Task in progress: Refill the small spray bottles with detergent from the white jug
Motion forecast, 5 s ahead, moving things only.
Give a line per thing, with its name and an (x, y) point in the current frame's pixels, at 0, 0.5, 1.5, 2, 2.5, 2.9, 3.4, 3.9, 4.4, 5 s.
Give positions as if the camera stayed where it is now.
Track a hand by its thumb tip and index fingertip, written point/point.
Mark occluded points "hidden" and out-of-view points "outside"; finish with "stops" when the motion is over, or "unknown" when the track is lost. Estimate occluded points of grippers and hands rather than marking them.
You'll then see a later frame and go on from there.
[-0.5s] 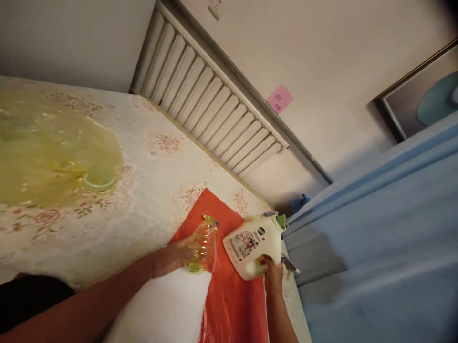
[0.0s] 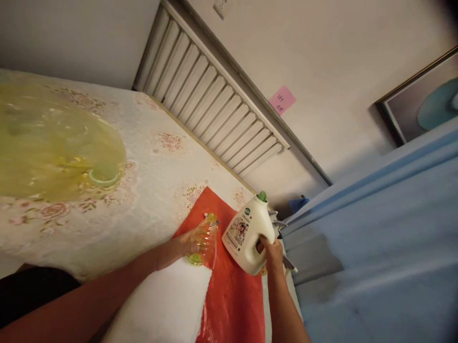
white detergent jug with green spout: (249, 234) (262, 245) (283, 305) (284, 302) (289, 299) (291, 297) stops
right hand: (261, 236)/(263, 240) (277, 239)/(281, 245) (291, 282)/(279, 264) (287, 275)/(277, 258) (288, 273)/(279, 254) stops

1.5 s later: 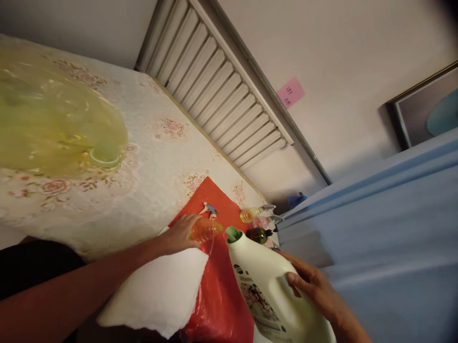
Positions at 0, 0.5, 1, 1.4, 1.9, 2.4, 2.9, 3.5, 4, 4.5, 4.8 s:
white detergent jug with green spout: (276, 291) (277, 288) (282, 285) (284, 284) stops
right hand: (285, 271)/(274, 254) (282, 264)/(273, 248) (284, 261)/(275, 244) stops

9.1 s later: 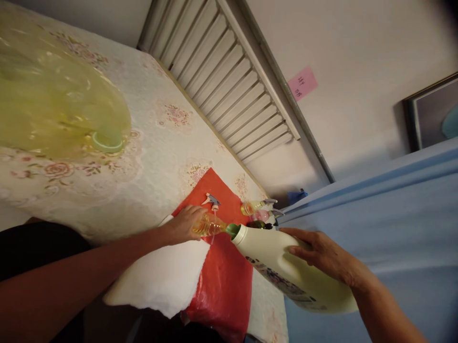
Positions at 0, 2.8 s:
small clear yellow spray bottle: (208, 225) (201, 201)
grey trigger spray head with tube: (213, 200) (240, 178)
white detergent jug with green spout: (289, 268) (253, 220)
left hand: (202, 236)/(210, 211) (198, 213)/(200, 192)
right hand: (289, 246)/(279, 232) (237, 185)/(235, 189)

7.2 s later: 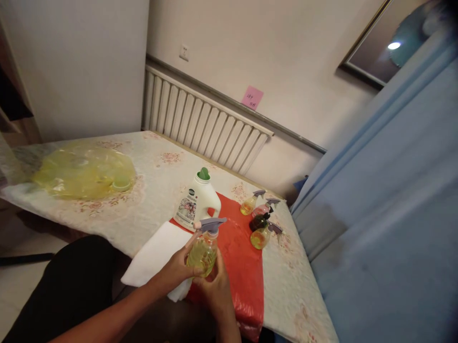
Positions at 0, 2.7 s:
small clear yellow spray bottle: (203, 255) (245, 219)
grey trigger spray head with tube: (210, 226) (255, 203)
left hand: (204, 269)/(206, 238) (196, 252)/(196, 245)
right hand: (195, 277)/(214, 245) (242, 220)/(254, 219)

